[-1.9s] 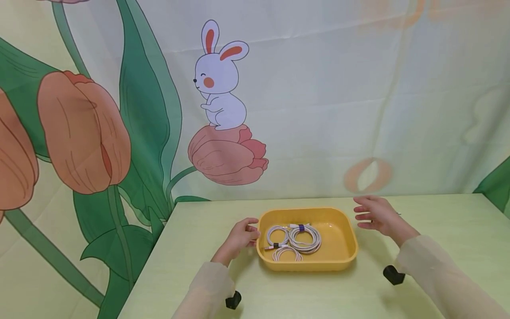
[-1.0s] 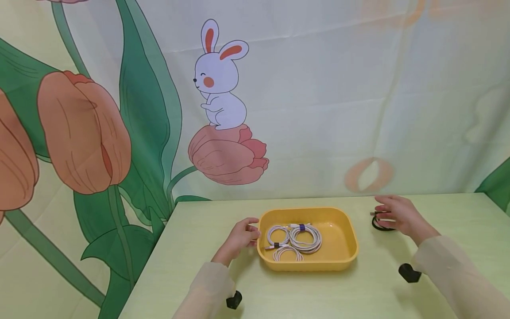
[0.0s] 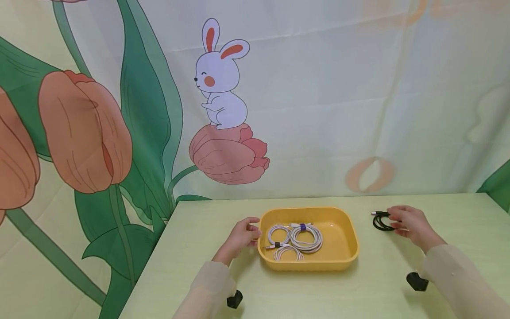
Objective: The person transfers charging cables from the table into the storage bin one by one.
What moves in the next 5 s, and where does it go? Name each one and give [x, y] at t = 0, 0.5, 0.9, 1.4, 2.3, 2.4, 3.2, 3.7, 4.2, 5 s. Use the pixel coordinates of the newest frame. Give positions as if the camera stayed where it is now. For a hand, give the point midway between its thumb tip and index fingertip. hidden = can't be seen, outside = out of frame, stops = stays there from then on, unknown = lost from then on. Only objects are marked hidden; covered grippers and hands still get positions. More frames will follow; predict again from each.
right hand: [366, 203] [370, 209] [374, 212] [379, 214] [377, 216] [377, 217] [377, 219] [376, 220] [376, 220] [378, 215]

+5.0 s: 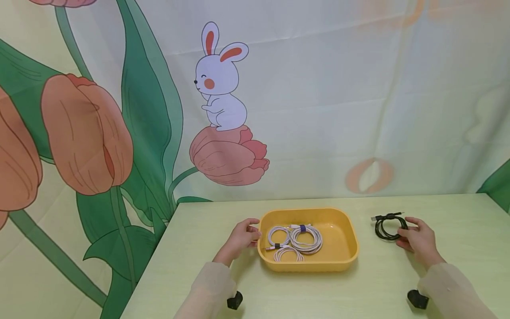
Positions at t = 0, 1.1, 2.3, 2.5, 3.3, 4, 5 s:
coiled black charging cable: [390, 227] [378, 222] [360, 218] [358, 218] [345, 225] [340, 230] [335, 237]
right hand: [378, 216] [367, 211] [350, 204] [347, 204] [335, 209] [328, 213] [322, 219]

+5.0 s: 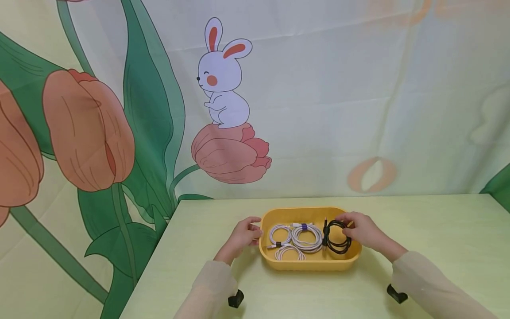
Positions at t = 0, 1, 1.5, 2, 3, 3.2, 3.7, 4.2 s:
coiled black charging cable: [337, 237] [337, 242] [334, 245] [333, 247] stops
right hand: [324, 218] [321, 222] [319, 226] [316, 232] [317, 236] stops

